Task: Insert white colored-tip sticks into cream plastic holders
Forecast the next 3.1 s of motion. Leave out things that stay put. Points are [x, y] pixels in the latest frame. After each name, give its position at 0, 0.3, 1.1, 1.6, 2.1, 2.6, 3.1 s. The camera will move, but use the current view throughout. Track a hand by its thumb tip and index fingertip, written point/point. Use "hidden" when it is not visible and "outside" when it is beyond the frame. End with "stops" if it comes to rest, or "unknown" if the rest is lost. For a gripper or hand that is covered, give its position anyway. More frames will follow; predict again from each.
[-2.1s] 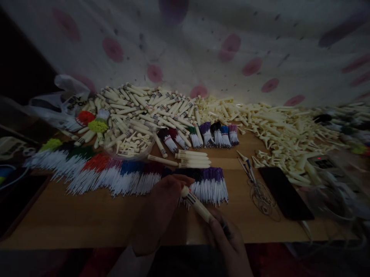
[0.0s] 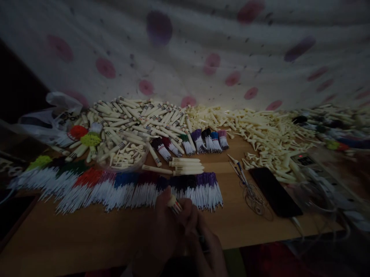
cream pen holder with round cap: [183, 216] [187, 208] [188, 208] [178, 216] [184, 202] [174, 217] [177, 206]
left hand: [170, 184]/[181, 221] [175, 187]/[189, 210] [183, 197]/[190, 223] [174, 192]/[185, 222] [184, 194]/[186, 224] [169, 191]/[168, 231] [176, 188]/[184, 211]
right hand: [190, 236]/[191, 215] [189, 228]/[185, 213] [186, 232]/[183, 214] [184, 234]/[182, 218] [184, 233]/[184, 212] [179, 242]/[178, 221] [180, 234]/[179, 228]

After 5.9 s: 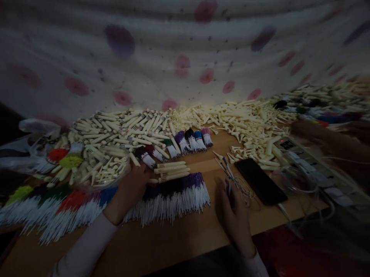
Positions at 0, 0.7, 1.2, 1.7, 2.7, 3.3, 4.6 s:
open-ended cream pen holder: [150, 181] [117, 217] [152, 237] [179, 240] [177, 243] [180, 238] [170, 232]
dark metal tweezers: [229, 189] hidden hidden hidden [218, 188] stops
purple-tipped white stick: hidden hidden hidden hidden [183, 248] hidden [203, 208]
left hand: [141, 181]/[151, 180] [125, 216]/[120, 211] [161, 236]/[161, 227] [175, 233]/[183, 230] [181, 236]/[187, 235] [185, 235]/[189, 230] [177, 230]/[182, 234]
right hand: [222, 191]/[222, 180] [208, 183]/[206, 184] [210, 180]/[210, 184] [203, 176]/[209, 184] [188, 245]/[182, 246] [208, 201]/[208, 201] [200, 200]/[205, 207]

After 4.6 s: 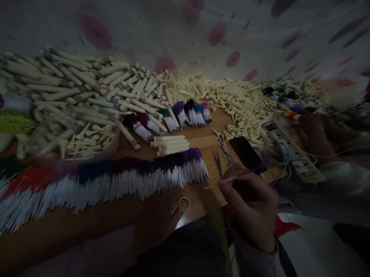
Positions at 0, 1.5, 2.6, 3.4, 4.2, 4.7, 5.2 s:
open-ended cream pen holder: [184, 205] [182, 207] [183, 208] [165, 214] [164, 211] stops
purple-tipped white stick: [227, 180] [207, 163] stops
dark-blue-tipped white stick: hidden hidden hidden hidden [164, 172] [179, 220] [169, 216]
left hand: [184, 201]/[187, 204] [176, 202]/[182, 204] [176, 204]/[183, 205] [163, 208]/[172, 204] [161, 208]/[167, 209] stops

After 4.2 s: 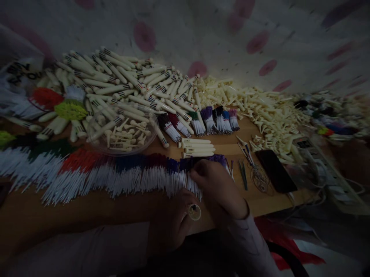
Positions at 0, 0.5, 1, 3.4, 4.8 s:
dark-blue-tipped white stick: [190, 174] [229, 226] [213, 219] hidden hidden
left hand: [190, 209]/[198, 211] [189, 211]/[198, 210] [190, 210]/[199, 210] [192, 213]/[196, 213] [206, 207]/[204, 212]
right hand: [193, 171]/[192, 175] [217, 217]/[227, 231] [209, 209]/[207, 216] [224, 216]/[231, 237] [230, 231]/[229, 217]

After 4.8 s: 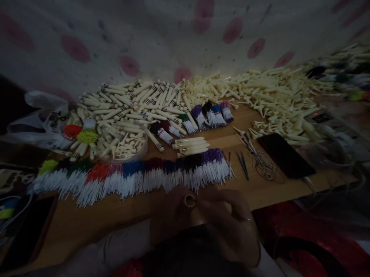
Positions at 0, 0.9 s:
left hand: [193, 199]/[195, 204] [190, 199]/[196, 196]
right hand: [211, 217]/[200, 202] [212, 197]/[206, 197]

